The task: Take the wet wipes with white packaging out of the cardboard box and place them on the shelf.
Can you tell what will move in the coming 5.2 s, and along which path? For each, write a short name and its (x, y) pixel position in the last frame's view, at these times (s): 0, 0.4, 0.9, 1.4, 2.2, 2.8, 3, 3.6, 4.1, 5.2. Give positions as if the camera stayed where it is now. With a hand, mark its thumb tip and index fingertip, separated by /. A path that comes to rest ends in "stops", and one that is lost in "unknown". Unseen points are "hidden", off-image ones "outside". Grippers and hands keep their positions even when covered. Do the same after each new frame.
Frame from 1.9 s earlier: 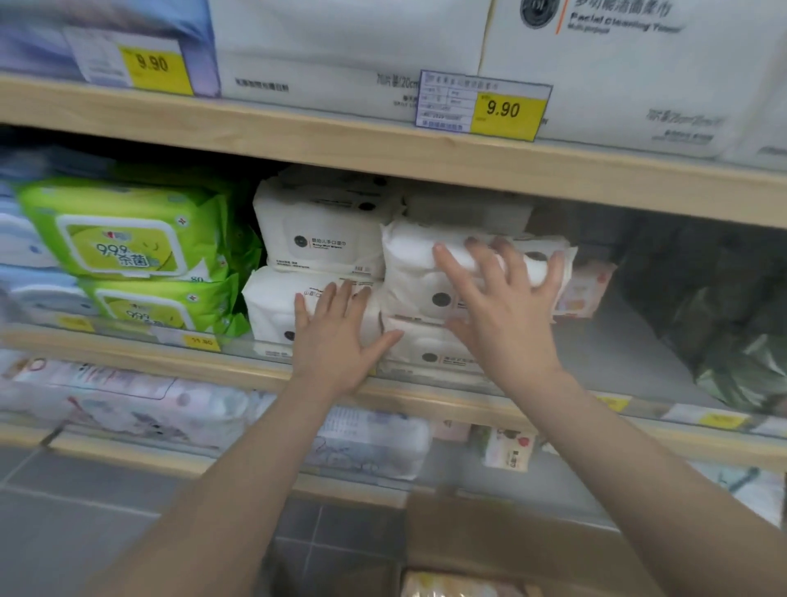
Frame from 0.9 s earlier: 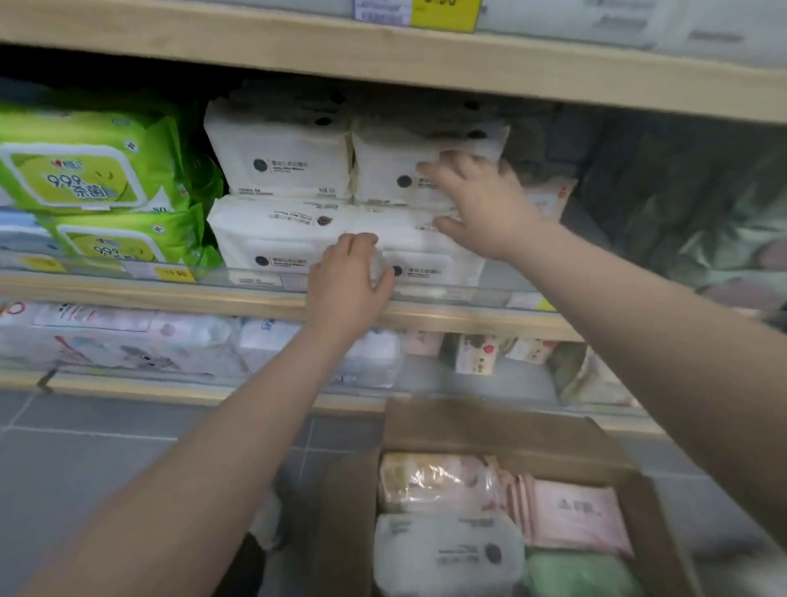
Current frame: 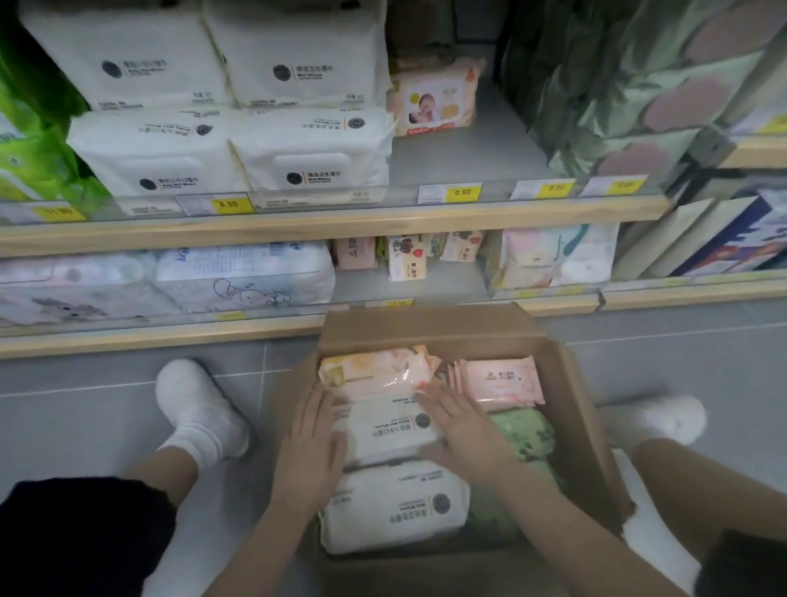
white baby wipes pack: (384, 427) (380, 430) (382, 431) (538, 419) (552, 359) (274, 155) (124, 96) (88, 82) (98, 78) (98, 78)
white wet wipes pack: (393, 506) (393, 506) (393, 506) (397, 502) (378, 423) (105, 311) (71, 301) (63, 302) (110, 291) (308, 248)
left hand: (340, 430)/(335, 393) (337, 426)/(331, 389) (336, 432)/(331, 388) (435, 530)/(448, 474) (406, 446)/(438, 360) (143, 316)/(126, 208) (96, 306)/(61, 193) (84, 306)/(37, 195) (116, 302)/(87, 188) (239, 217)/(228, 186)
right hand: (416, 447)/(415, 391) (400, 455)/(393, 391) (411, 462)/(395, 399) (536, 457)/(575, 410) (553, 393)/(593, 341) (300, 199)/(314, 109) (167, 139)/(150, 31) (133, 88)/(68, 27) (161, 188)/(80, 94) (321, 266)/(359, 135)

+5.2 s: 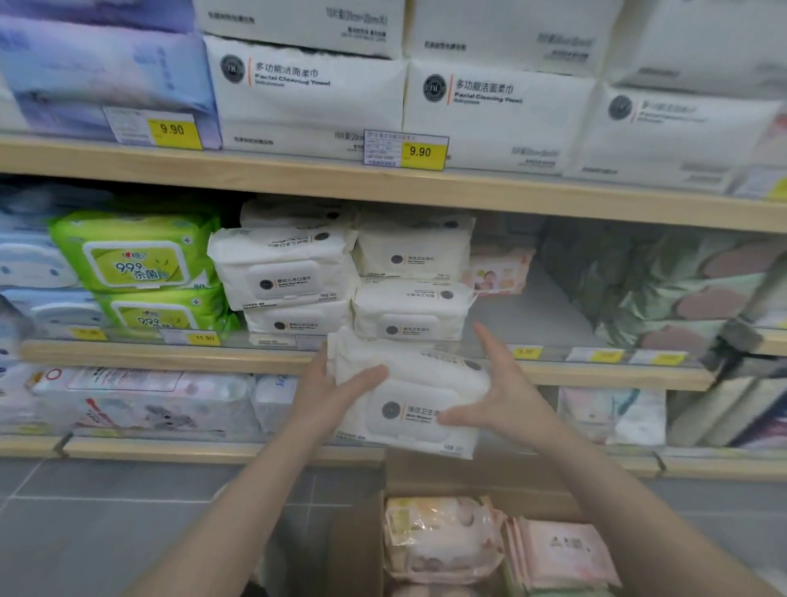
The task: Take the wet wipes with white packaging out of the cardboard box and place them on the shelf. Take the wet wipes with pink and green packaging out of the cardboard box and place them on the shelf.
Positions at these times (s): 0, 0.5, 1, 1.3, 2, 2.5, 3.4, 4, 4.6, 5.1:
white wet wipes pack: (408, 394) (441, 306) (414, 267) (414, 267) (407, 269) stops
peach-pink baby wipes pack: (443, 537) (443, 537) (443, 537) (443, 537) (443, 537) (436, 546) (586, 576) (581, 574) (610, 525) (548, 330)
peach-pink baby wipes pack: outside outside outside outside outside outside outside outside (464, 575) (429, 414)
left hand: (389, 376)/(365, 345) (350, 294)/(327, 250) (326, 283)/(316, 249) (330, 295)/(315, 262) (411, 581)/(397, 521) (400, 571)/(382, 509) outside outside/(473, 582) outside/(495, 537) (463, 428)/(443, 385)
right hand: (435, 416)/(467, 318) (441, 338)/(417, 261) (417, 279)/(394, 232) (421, 284)/(407, 227) (475, 596)/(457, 535) outside/(449, 529) outside/(618, 571) outside/(616, 574) (627, 581)/(639, 510) (567, 364)/(570, 302)

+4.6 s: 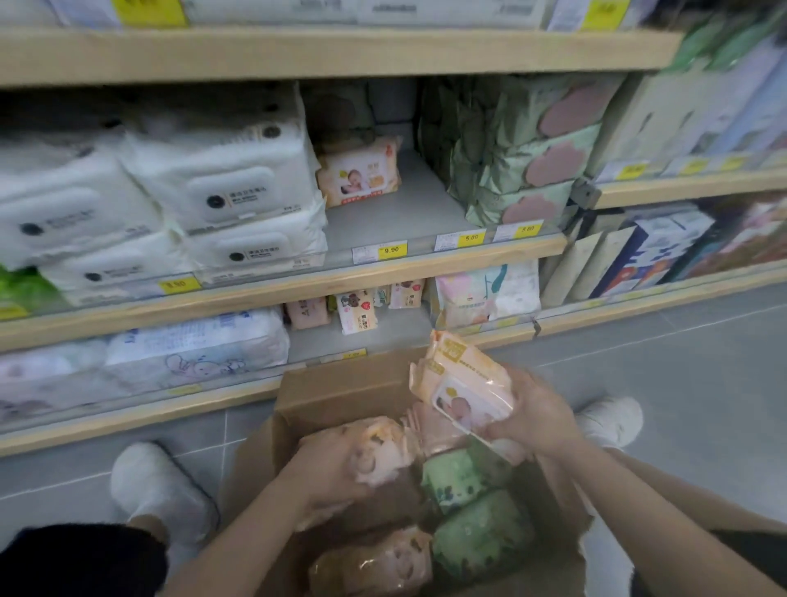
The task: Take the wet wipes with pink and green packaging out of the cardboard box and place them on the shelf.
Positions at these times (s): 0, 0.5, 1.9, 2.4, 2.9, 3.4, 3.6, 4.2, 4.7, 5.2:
peach-pink baby wipes pack: (467, 391) (395, 224) (367, 195) stops
peach-pink baby wipes pack: (350, 465) (279, 333) (289, 291) (373, 301) (388, 292) (387, 287) (410, 288) (379, 200) (377, 221) (377, 225)
left hand: (381, 489)/(375, 427) (301, 341)/(290, 302) (310, 296)/(305, 266) (339, 276)/(301, 237) (375, 266)/(359, 264) (376, 250)/(357, 261) (403, 267)/(382, 261) (286, 191)/(263, 152) (285, 186)/(260, 144) (294, 410)/(280, 379)
right hand: (478, 432)/(494, 372) (415, 255)/(412, 189) (349, 226)/(336, 187) (390, 297)/(396, 272) (405, 271)/(414, 262) (406, 264)/(453, 222) (408, 308)/(382, 234) (374, 221)/(353, 168) (357, 238)/(342, 195) (369, 380)/(356, 344)

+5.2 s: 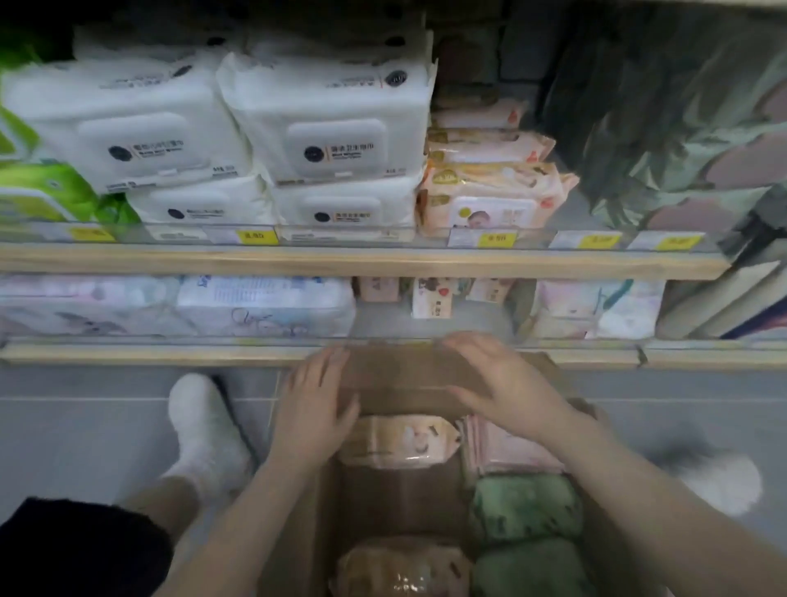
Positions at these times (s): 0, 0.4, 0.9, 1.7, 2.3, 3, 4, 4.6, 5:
peach-pink baby wipes pack: (398, 441) (391, 439) (396, 441) (577, 486) (581, 465) (645, 198) (504, 105) (520, 81) (520, 81)
peach-pink baby wipes pack: (401, 569) (401, 569) (401, 569) (418, 578) (419, 529) (414, 300) (358, 269) (467, 286) (565, 167)
left hand: (356, 397)/(346, 357) (330, 460)/(323, 410) (328, 463)/(324, 409) outside/(443, 553) (425, 555)/(450, 486) (409, 339)/(437, 249) (363, 303)/(388, 225) (481, 324)/(504, 221) (436, 188)/(422, 181)
right hand: (448, 387)/(439, 339) (396, 468)/(388, 414) (406, 485)/(399, 431) (562, 519)/(596, 466) (571, 499)/(591, 428) (639, 250)/(683, 175) (492, 129)/(491, 74) (507, 309)/(497, 237) (608, 199)/(628, 137)

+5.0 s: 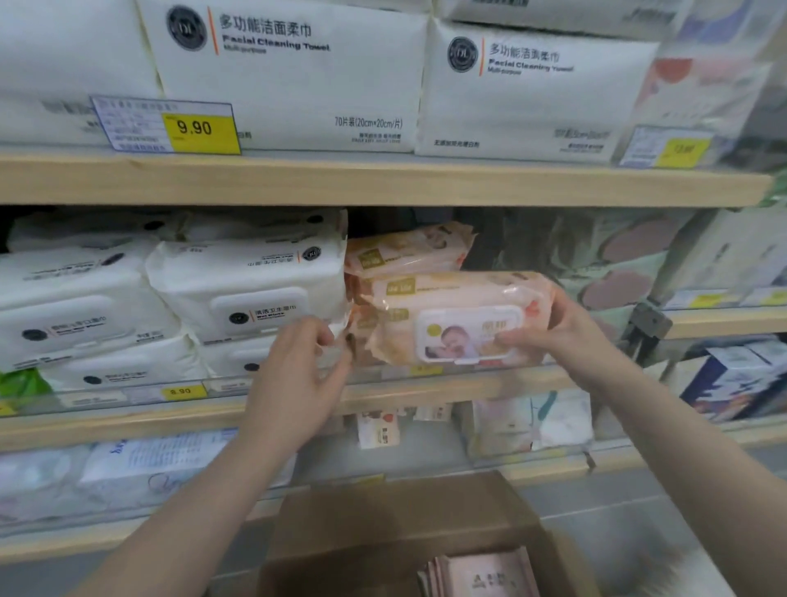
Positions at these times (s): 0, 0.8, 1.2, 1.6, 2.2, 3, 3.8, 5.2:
peach-pink baby wipes pack: (457, 320) (420, 294) (411, 298) stops
left hand: (348, 349)/(336, 343) (388, 395)/(384, 368) (399, 432)/(400, 403) outside/(406, 544) outside/(402, 536) outside/(406, 530) outside/(425, 545) outside
right hand: (499, 343)/(504, 291) (463, 306)/(477, 272) (483, 330)/(511, 291) outside/(516, 543) outside outside outside outside

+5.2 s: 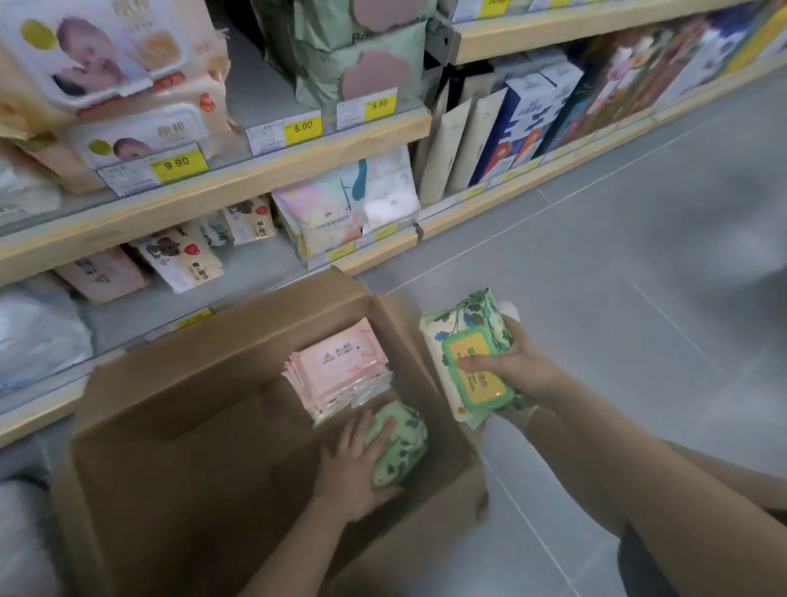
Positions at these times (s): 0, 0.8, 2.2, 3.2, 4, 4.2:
green leaf-print wipes pack: (473, 359) (372, 199) (249, 35) (240, 42) (197, 16) (197, 16)
green leaf-print wipes pack: (391, 446) (173, 383) (70, 190) (70, 185) (170, 278) (184, 261)
left hand: (405, 487)/(392, 418) (200, 405)/(176, 297) (125, 257)/(0, 53) (118, 253)/(1, 54) (195, 327)/(186, 173) (207, 279)/(91, 87)
right hand: (460, 373)/(484, 324) (372, 252)/(386, 142) (271, 91)/outside (191, 84)/(184, 14) (236, 306)/(191, 172) (256, 276)/(242, 146)

